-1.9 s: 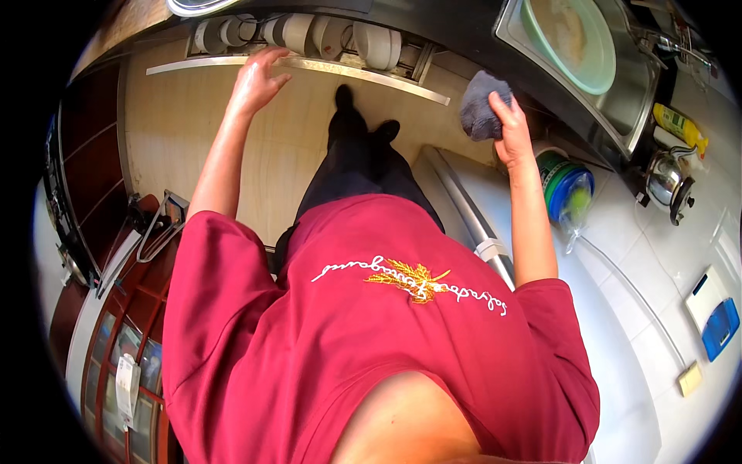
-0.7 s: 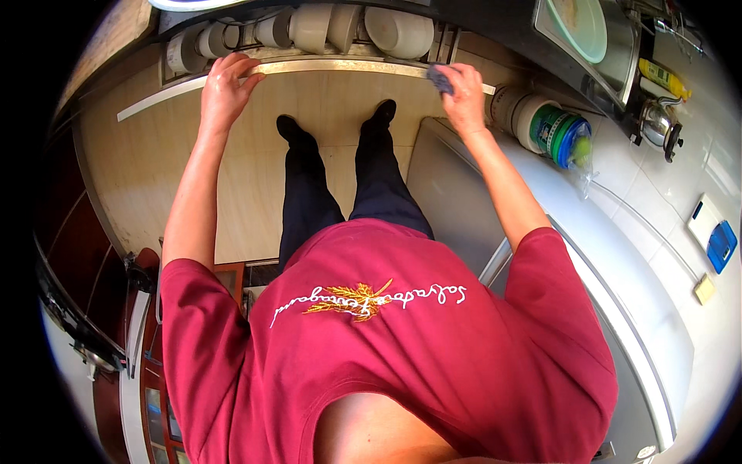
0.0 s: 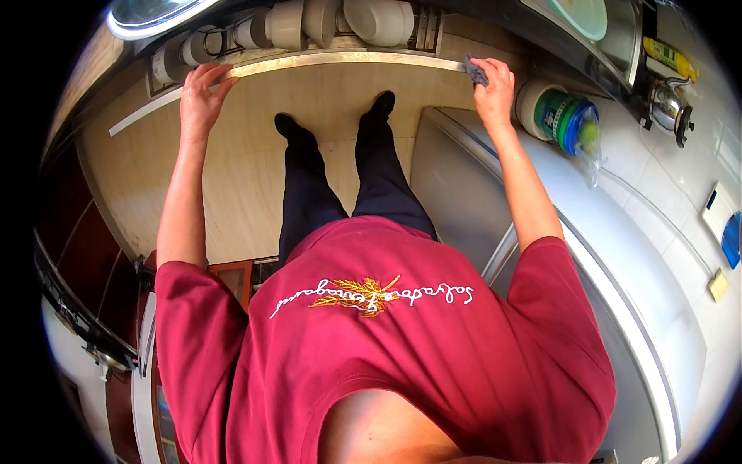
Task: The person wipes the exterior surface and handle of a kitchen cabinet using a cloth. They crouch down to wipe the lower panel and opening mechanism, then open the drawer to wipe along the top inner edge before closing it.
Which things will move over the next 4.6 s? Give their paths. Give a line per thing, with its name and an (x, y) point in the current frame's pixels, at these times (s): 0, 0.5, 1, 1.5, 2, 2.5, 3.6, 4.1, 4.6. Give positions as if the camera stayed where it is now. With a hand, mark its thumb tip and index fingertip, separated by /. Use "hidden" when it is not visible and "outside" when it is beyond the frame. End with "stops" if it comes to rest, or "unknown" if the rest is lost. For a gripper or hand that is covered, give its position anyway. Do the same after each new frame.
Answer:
dark gray cleaning cloth: (477, 73) (364, 61) (225, 84) (384, 58) (136, 113) (145, 109) (287, 88) (253, 114) (279, 110)
dish rack drawer with metal handle: (301, 42) (285, 45) (269, 50) (233, 56) (220, 58) (218, 56) (263, 61) (280, 79) (287, 73)
left hand: (232, 79)/(227, 66) (212, 82)/(205, 67) (174, 98)/(165, 89) (169, 100)/(161, 86) (133, 124)/(121, 110) (135, 126)/(127, 109) (165, 123)/(154, 112) (184, 139)/(172, 126) (186, 136)/(175, 123)
right hand: (478, 81)/(467, 60) (376, 68)/(359, 47) (243, 83)/(215, 83) (398, 65)/(372, 46) (140, 111)/(125, 119) (144, 118)/(132, 123) (298, 93)/(268, 86) (253, 124)/(231, 122) (260, 128)/(247, 122)

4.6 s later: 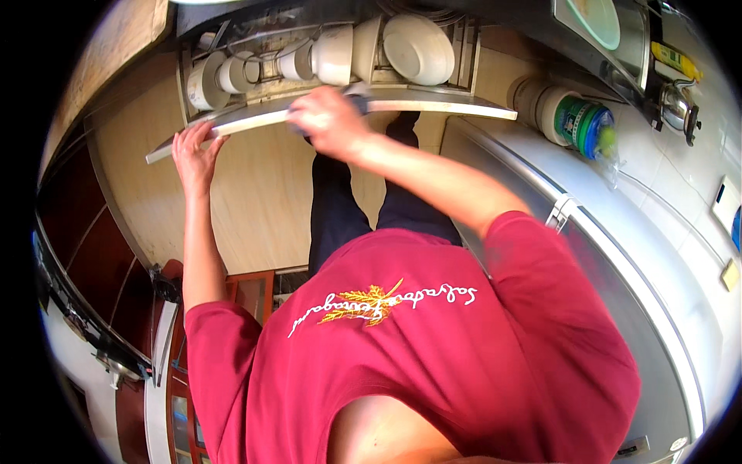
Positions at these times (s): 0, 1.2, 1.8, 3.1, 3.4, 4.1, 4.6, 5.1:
dark gray cleaning cloth: (330, 111) (466, 119) (418, 115) (377, 112) (260, 118) (349, 116) (486, 103) (484, 108)
dish rack drawer with metal handle: (330, 77) (331, 85) (325, 86) (304, 86) (312, 83) (326, 74) (330, 71) (339, 75)
left hand: (222, 136)/(211, 123) (229, 136)/(219, 123) (233, 137)/(224, 123) (238, 131)/(222, 119) (235, 130)/(222, 116) (226, 132)/(216, 117) (221, 135)/(214, 118) (277, 118)/(265, 108)
right hand: (310, 129)/(297, 121) (474, 124)/(457, 110) (430, 122)/(407, 112) (383, 119)/(354, 106) (253, 129)/(236, 127) (343, 119)/(332, 110) (478, 105)/(480, 97) (478, 114)/(487, 103)

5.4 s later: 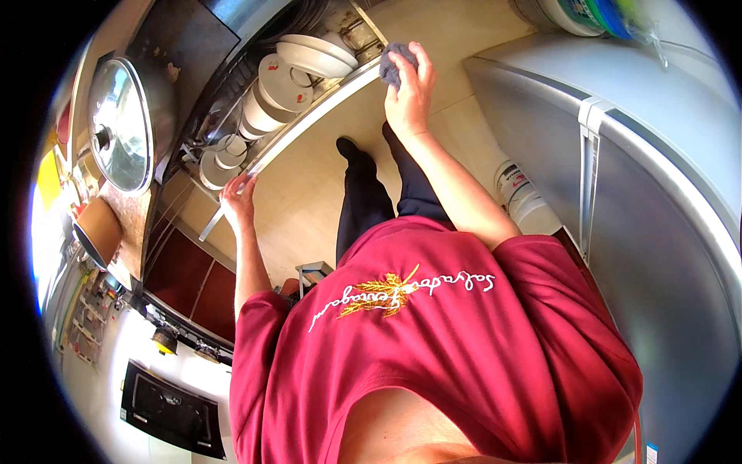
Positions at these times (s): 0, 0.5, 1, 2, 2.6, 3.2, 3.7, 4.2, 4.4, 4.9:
dark gray cleaning cloth: (397, 66) (427, 48) (301, 131) (362, 87) (329, 111) (309, 128) (337, 100) (371, 82) (286, 150) (323, 115)
dish rack drawer with metal handle: (278, 114) (276, 116) (267, 126) (272, 119) (268, 120) (267, 121) (263, 126) (265, 123) stops
left hand: (254, 179)/(244, 176) (258, 175)/(250, 170) (264, 170)/(255, 163) (260, 170)/(252, 163) (260, 168)/(253, 162) (243, 193)/(235, 181) stops
right hand: (395, 84)/(392, 59) (436, 49)/(451, 31) (311, 132)/(305, 118) (350, 81)/(377, 83) (318, 102)/(343, 104) (297, 123)/(319, 119) (321, 96)/(349, 96) (355, 73)/(378, 82) (277, 138)/(306, 135) (310, 107)/(342, 107)

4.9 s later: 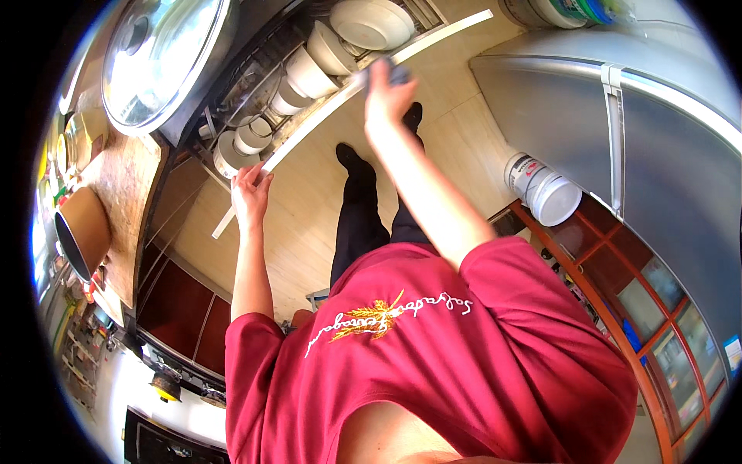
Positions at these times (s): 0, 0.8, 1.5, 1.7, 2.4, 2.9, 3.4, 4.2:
dark gray cleaning cloth: (385, 77) (323, 124) (360, 100) (423, 57) (385, 80) (385, 88) (324, 131) (318, 139)
dish rack drawer with metal handle: (308, 87) (312, 85) (306, 95) (306, 98) (308, 97) (307, 103) (301, 108) (290, 117)
left hand: (269, 177)/(262, 163) (271, 176)/(263, 162) (277, 175)/(269, 162) (278, 174)/(270, 160) (239, 219)/(228, 209) (232, 221)/(222, 217) stops
right hand: (377, 63)/(401, 73) (317, 108)/(343, 108) (356, 81)/(370, 83) (414, 42)/(421, 49) (375, 67)/(386, 72) (366, 75)/(373, 80) (308, 121)/(320, 122) (298, 128)/(314, 129)

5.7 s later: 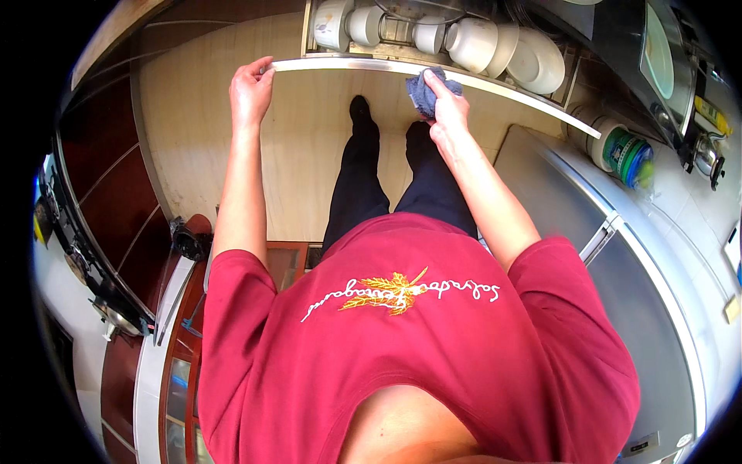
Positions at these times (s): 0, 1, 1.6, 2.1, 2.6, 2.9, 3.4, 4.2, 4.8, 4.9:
dark gray cleaning cloth: (430, 93) (393, 87) (376, 84) (339, 83) (292, 83) (345, 80) (385, 85) (558, 122) (568, 126) (576, 140)
dish rack drawer with metal handle: (438, 53) (433, 47) (420, 43) (414, 42) (419, 46) (426, 46) (440, 50) (467, 54) (462, 49) (460, 46)
left hand: (269, 70)/(268, 59) (274, 66)/(272, 59) (235, 52)/(258, 51) (228, 57)/(252, 53) (225, 57)/(249, 52) (230, 58)/(249, 53) (247, 58)/(247, 58) (377, 77)/(380, 59) (366, 71)/(366, 57) (364, 71)/(365, 57)
right hand: (418, 71)/(422, 74) (382, 62)/(384, 75) (368, 55)/(365, 70) (332, 56)/(330, 72) (291, 56)/(296, 70) (342, 54)/(339, 70) (391, 60)/(386, 74) (566, 111)/(558, 115) (582, 125)/(573, 126) (590, 141)/(581, 140)

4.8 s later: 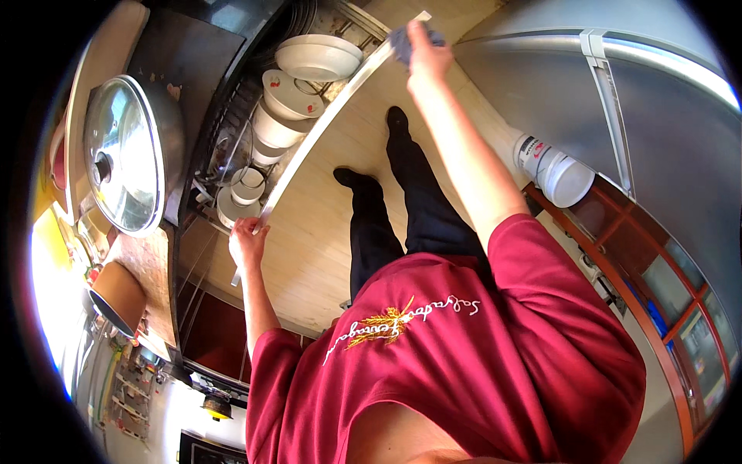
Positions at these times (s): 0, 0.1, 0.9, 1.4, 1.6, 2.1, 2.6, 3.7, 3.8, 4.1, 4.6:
dark gray cleaning cloth: (409, 45) (441, 38) (299, 171) (379, 64) (308, 147) (365, 80) (401, 45) (399, 49) (401, 48) (304, 172) (323, 132)
dish rack drawer with metal handle: (290, 125) (287, 126) (277, 133) (271, 116) (270, 112) (288, 108) (296, 102) (297, 103) (298, 105) (295, 107) (291, 113)
left hand: (267, 228)/(258, 222) (266, 229)/(257, 223) (258, 225)/(251, 216) (257, 228)/(249, 219) (261, 224)/(252, 211) (277, 187)/(273, 167) (282, 175)/(283, 152) (284, 174)/(284, 153) (285, 173)/(285, 152) (284, 174)/(283, 153) (281, 182)/(285, 148)
right hand: (411, 27)/(417, 35) (446, 21)/(447, 28) (294, 163)/(304, 153) (371, 61)/(386, 55) (300, 153)/(321, 130) (353, 82)/(376, 70) (379, 59)/(404, 46) (375, 59)/(392, 55) (382, 53)/(402, 50) (297, 167)/(310, 157) (309, 132)/(328, 124)

